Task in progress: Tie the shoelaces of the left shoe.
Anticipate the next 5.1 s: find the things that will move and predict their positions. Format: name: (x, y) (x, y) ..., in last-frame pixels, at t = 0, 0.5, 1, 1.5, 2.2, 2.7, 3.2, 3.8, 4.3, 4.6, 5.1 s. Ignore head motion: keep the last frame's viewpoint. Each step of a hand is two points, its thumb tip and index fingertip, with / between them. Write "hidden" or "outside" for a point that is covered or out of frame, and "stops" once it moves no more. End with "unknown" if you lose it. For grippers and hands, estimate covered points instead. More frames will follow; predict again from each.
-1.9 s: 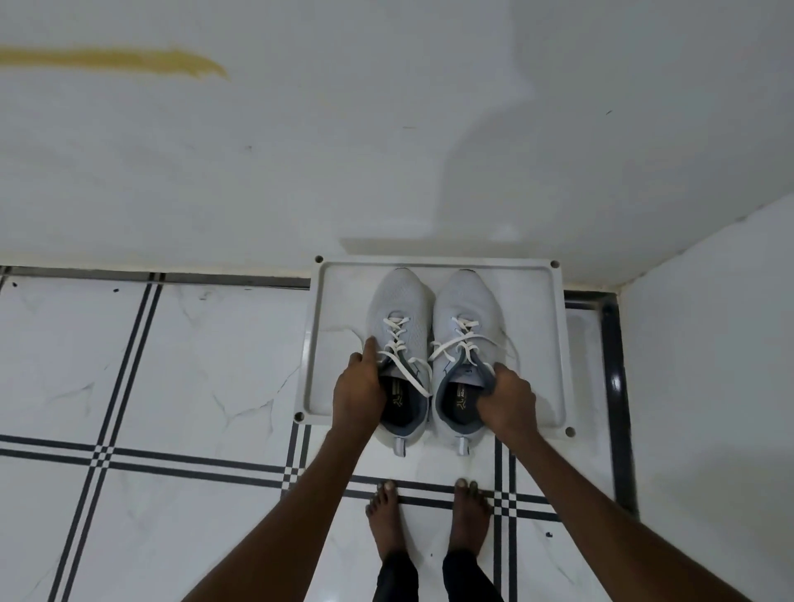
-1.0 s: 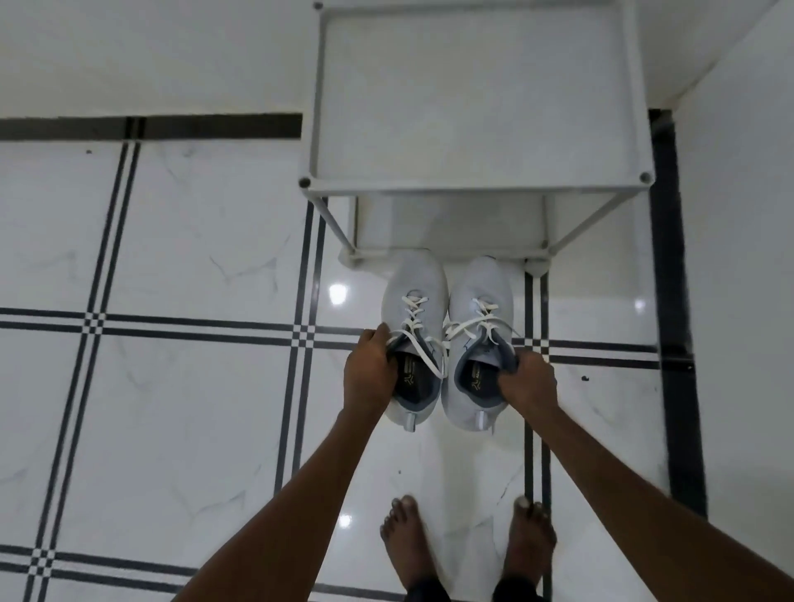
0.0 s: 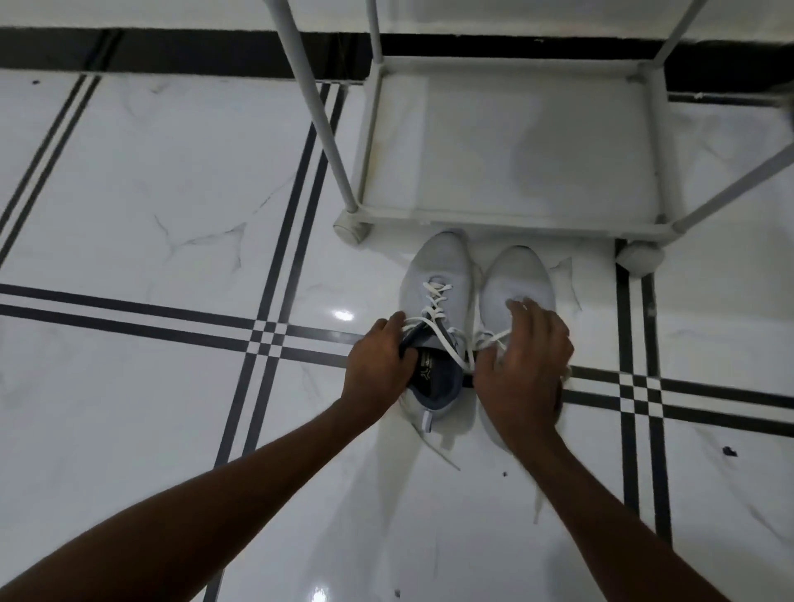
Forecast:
grey sneaker with white laces: (435, 323) (368, 331) (368, 338) (359, 337) (351, 343) (348, 350) (348, 347) (338, 355) (340, 355) (340, 357) (346, 348)
left hand: (409, 344)/(405, 315) (359, 355)/(343, 347) (343, 361)/(334, 355) (305, 329)/(308, 322) (320, 349)/(317, 338) (300, 359)/(315, 356) (325, 342)/(319, 364) (364, 310)/(361, 317) (311, 303)/(318, 299) (334, 303)/(333, 301) (312, 316)/(309, 318)
right hand: (495, 347)/(511, 307) (378, 358)/(392, 351) (415, 299)/(428, 308) (392, 344)/(390, 347) (374, 346)/(378, 349) (406, 361)/(393, 362) (388, 328)/(382, 359) (345, 265)/(336, 269) (341, 310)/(335, 315) (344, 313)/(328, 315) (403, 267)/(411, 286)

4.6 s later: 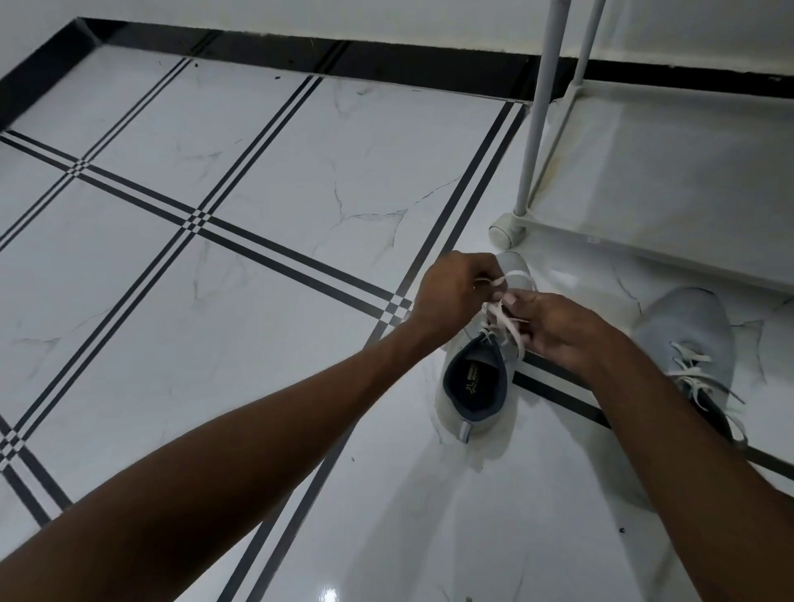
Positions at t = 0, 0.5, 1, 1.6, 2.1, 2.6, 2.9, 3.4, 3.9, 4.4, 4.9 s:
left hand: (497, 288)/(497, 286) (466, 297)/(462, 298) (473, 327)/(473, 320) (435, 330)/(414, 326) (467, 339)/(466, 333) (432, 357)/(447, 360) (424, 353)/(426, 361) (488, 299)/(486, 309) (477, 314)/(485, 303) (494, 311)/(499, 318) (494, 326)/(491, 319)
right hand: (499, 302)/(485, 299) (571, 274)/(571, 297) (506, 331)/(494, 322) (551, 341)/(532, 324) (503, 350)/(495, 338) (537, 372)/(528, 366) (525, 359)/(532, 364) (495, 307)/(494, 312) (499, 316)/(482, 299) (498, 327)/(500, 312) (509, 328)/(489, 327)

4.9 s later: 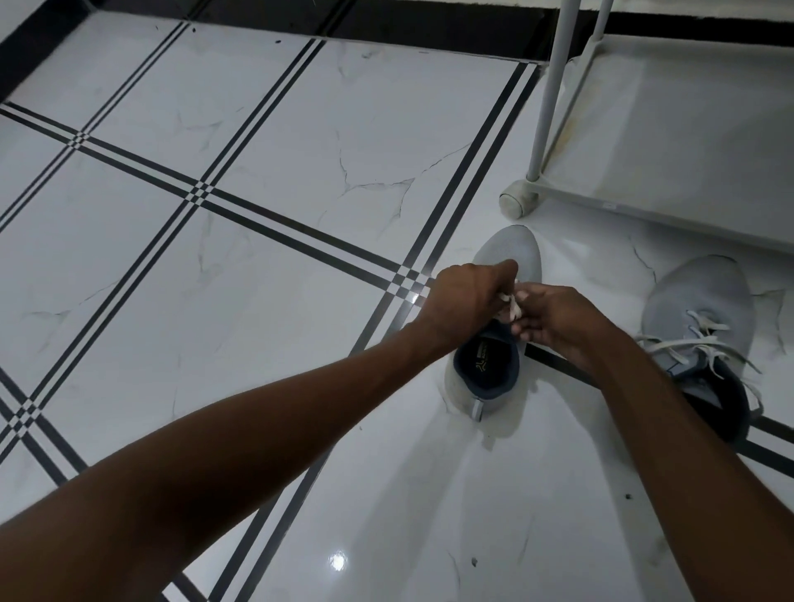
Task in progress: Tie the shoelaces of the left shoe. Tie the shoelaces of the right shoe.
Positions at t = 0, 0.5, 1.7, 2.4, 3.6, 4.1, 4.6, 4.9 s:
grey sneaker with white laces: (698, 351) (698, 351) (698, 351) (698, 351) (720, 364) (699, 365) (698, 365) (706, 367)
left hand: (504, 295)/(501, 287) (454, 324)/(447, 326) (426, 346)/(443, 356) (572, 280)/(571, 276) (667, 365)/(668, 358) (598, 350)/(606, 352) (652, 334)/(614, 356) (651, 320)/(608, 344)
right hand: (519, 297)/(498, 297) (542, 311)/(544, 309) (543, 280)/(534, 291) (609, 299)/(603, 305) (736, 387)/(741, 388) (759, 407)/(760, 399) (736, 364)/(723, 400) (767, 340)/(756, 356)

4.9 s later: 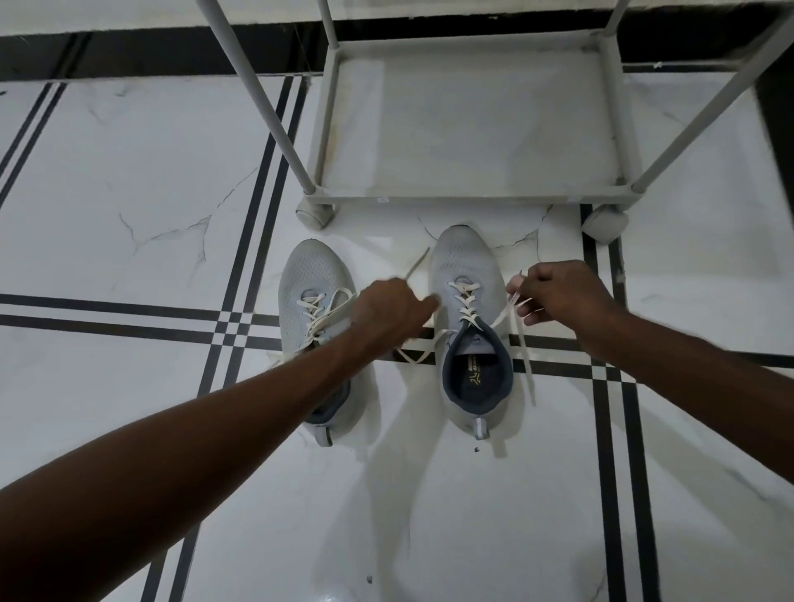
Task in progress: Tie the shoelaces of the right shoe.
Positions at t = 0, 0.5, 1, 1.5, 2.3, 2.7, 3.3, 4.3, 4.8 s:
left hand: (436, 293)/(412, 325) (468, 267)/(474, 272) (484, 240)/(470, 275) (473, 263)/(477, 260) (430, 276)/(438, 292) (431, 319)/(412, 287) (433, 326)/(448, 329) (460, 294)/(464, 301) (468, 287)/(480, 286)
right hand: (515, 282)/(514, 297) (509, 236)/(499, 249) (501, 271)/(494, 284) (478, 272)/(473, 285) (543, 261)/(536, 258) (541, 302)/(558, 291) (519, 333)/(509, 334) (512, 313)/(503, 317) (492, 300)/(482, 290)

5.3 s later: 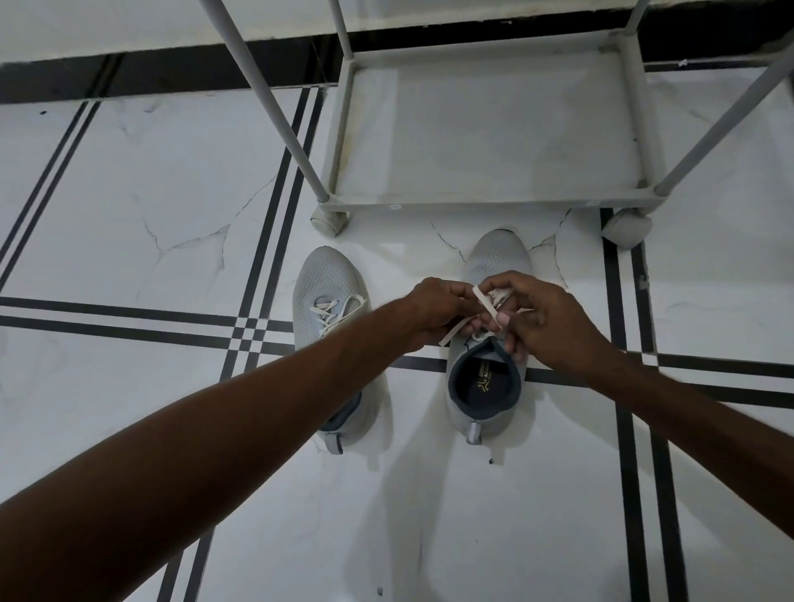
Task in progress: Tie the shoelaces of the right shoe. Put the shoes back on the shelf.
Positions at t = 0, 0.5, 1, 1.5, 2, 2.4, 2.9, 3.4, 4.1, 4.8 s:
grey sneaker with white laces: (330, 335) (330, 335) (330, 335) (330, 335) (330, 335) (330, 335) (330, 335) (330, 335) (349, 336) (370, 309)
grey sneaker with white laces: (490, 330) (491, 331) (492, 332) (496, 319) (495, 320) (498, 321) (498, 325) (496, 321) (467, 318) (468, 307)
left hand: (478, 309)/(487, 311) (490, 299)/(496, 310) (492, 307)/(485, 301) (439, 326)/(439, 327) (461, 326)/(459, 317) (443, 334)/(448, 339) (442, 362)/(452, 372) (460, 340)/(449, 346) (343, 367)/(319, 314) (366, 373)/(361, 337)
right hand: (503, 312)/(480, 292) (499, 311)/(500, 296) (504, 313)/(487, 308) (536, 308)/(526, 309) (518, 285)/(503, 296) (520, 293)/(518, 291) (515, 295)/(512, 289) (504, 272)/(495, 286) (464, 361)/(495, 317) (474, 361)/(510, 289)

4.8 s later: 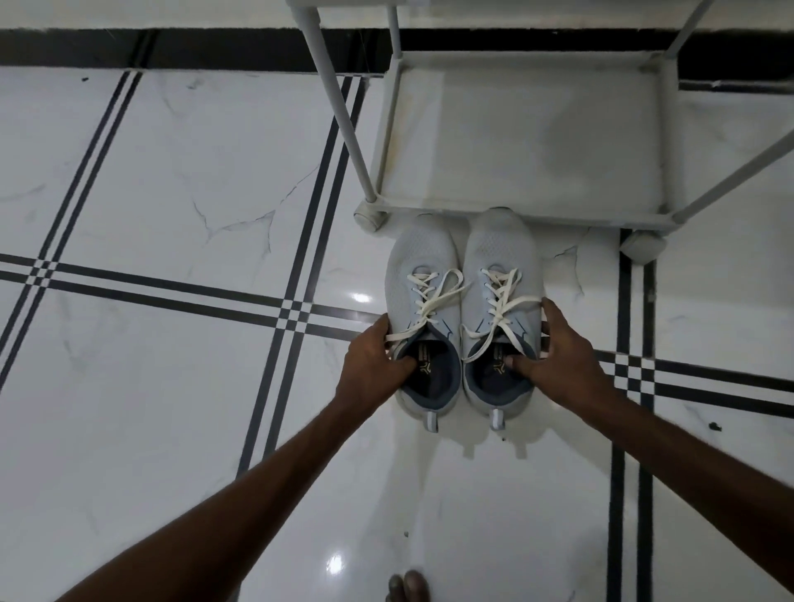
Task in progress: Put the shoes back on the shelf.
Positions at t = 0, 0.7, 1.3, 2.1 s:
grey sneaker with white laces: (426, 313) hidden hidden outside
grey sneaker with white laces: (501, 312) hidden hidden outside

